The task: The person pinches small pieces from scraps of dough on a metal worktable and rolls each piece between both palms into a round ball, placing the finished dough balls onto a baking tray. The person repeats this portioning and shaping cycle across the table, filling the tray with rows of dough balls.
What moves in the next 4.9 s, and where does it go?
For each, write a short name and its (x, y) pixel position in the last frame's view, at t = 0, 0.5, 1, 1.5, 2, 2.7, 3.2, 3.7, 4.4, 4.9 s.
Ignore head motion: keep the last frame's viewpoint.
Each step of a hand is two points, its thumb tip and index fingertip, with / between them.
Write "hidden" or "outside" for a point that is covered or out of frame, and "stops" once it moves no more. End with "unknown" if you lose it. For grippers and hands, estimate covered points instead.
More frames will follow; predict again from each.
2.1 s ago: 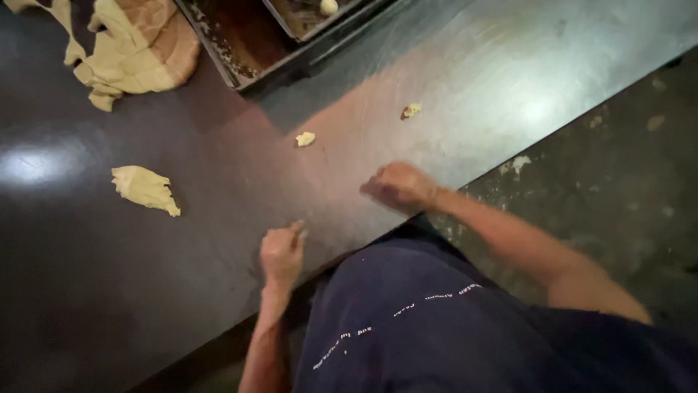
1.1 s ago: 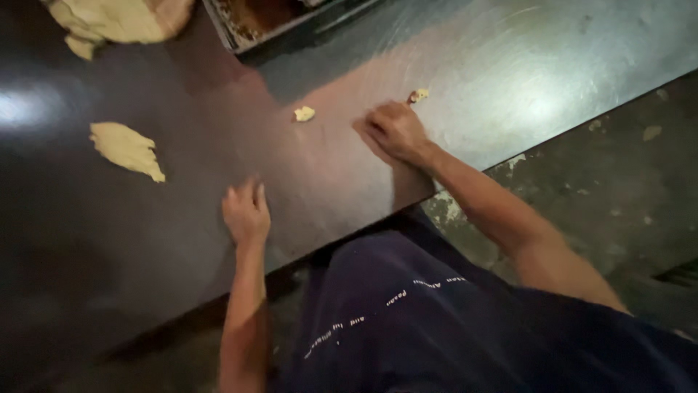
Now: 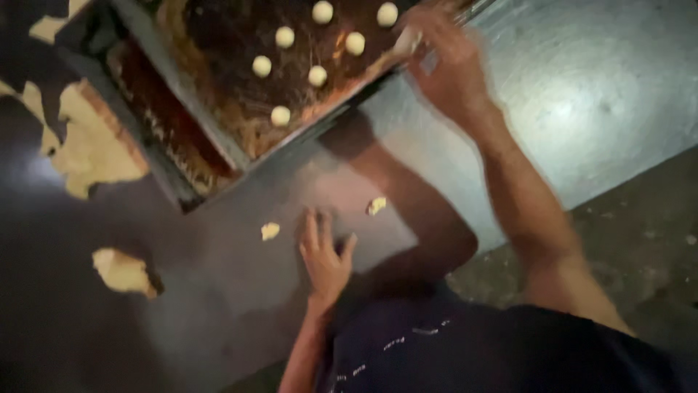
dough ball: (407, 42) outside outside hidden hidden hidden hidden hidden hidden hidden
dough ball: hidden hidden hidden hidden hidden (241, 274) (275, 280) (308, 286) hidden hidden
left hand: (352, 236)/(327, 213) (363, 246)/(343, 221) (369, 237)/(349, 210) (336, 276)/(329, 264) unknown

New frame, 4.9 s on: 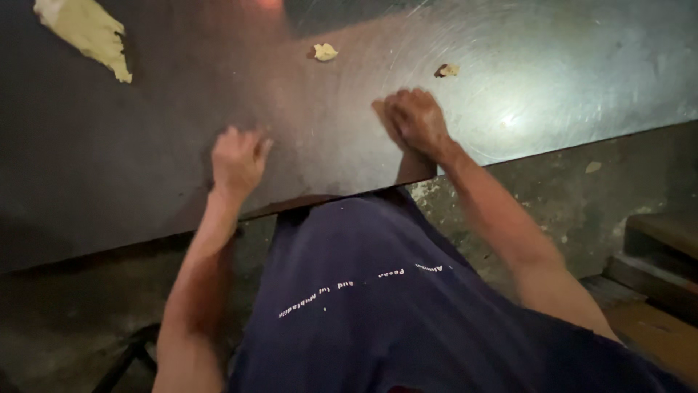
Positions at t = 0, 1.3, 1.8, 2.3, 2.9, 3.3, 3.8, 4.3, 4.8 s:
small dough scrap: (448, 70) (448, 70) (448, 70) (448, 70) (448, 70) (448, 70) (444, 98) hidden hidden
dough ball: hidden hidden hidden outside (284, 151) (314, 147) hidden hidden hidden

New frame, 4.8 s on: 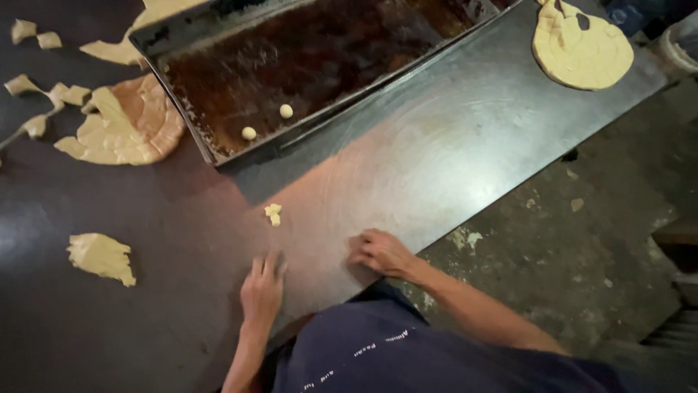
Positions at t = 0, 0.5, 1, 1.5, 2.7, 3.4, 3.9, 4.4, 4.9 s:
left hand: (283, 268)/(275, 250) (267, 288)/(265, 282) (264, 275)/(259, 268) (258, 263)/(251, 258) (321, 134)/(314, 120) (284, 294)/(268, 281) (143, 206)/(119, 196) unknown
right hand: (354, 259)/(361, 252) (350, 230)/(355, 229) (353, 205)/(355, 204) (347, 193)/(351, 191) (373, 92)/(371, 85) (292, 264)/(277, 254) (236, 244)/(221, 226) (237, 249)/(225, 230) (224, 257)/(209, 239)

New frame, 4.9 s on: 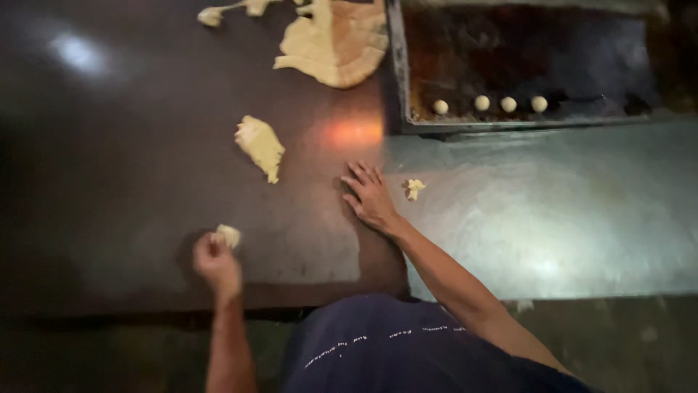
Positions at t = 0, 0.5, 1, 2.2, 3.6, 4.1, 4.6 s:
dough ball: (227, 236) (322, 242) (402, 246) hidden hidden hidden (569, 110)
left hand: (219, 229)/(217, 228) (362, 208)/(363, 208) (394, 212)/(388, 216) (349, 252)/(350, 244) (378, 258)/(357, 241) (380, 261)/(359, 245) (390, 254)/(371, 234)
right hand: (342, 202)/(339, 180) (381, 236)/(370, 218) (406, 254)/(396, 253) (479, 235)/(481, 234) unknown

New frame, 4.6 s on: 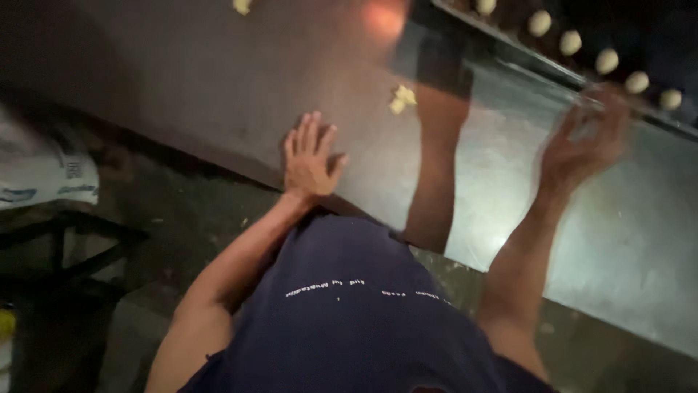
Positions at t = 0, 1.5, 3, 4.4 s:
left hand: (342, 159)/(331, 127) outside (374, 108)/(382, 125) (347, 118)/(349, 99)
right hand: (570, 106)/(584, 94) (415, 131)/(427, 113) (374, 157)/(380, 135) (406, 193)/(415, 196)

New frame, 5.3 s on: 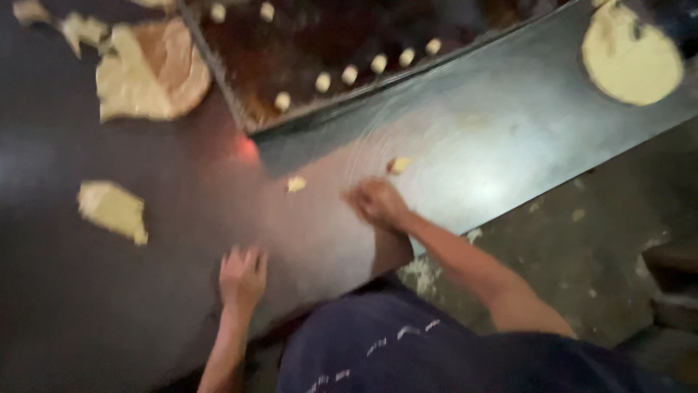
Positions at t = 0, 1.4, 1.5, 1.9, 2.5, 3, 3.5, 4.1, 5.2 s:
squarish dough piece: (399, 165) (399, 165) (401, 164) (411, 162) (349, 197) (337, 213) (322, 232) (347, 183) hidden
left hand: (268, 252)/(262, 250) (367, 185)/(351, 165) (380, 175)/(365, 155) (411, 172)/(410, 160) (338, 184)/(343, 191) (315, 202)/(323, 205) (308, 209)/(303, 212) (276, 232)/(268, 229) (312, 209)/(306, 185)
right hand: (346, 201)/(353, 202) (367, 195)/(362, 181) (388, 155)/(387, 143) unknown

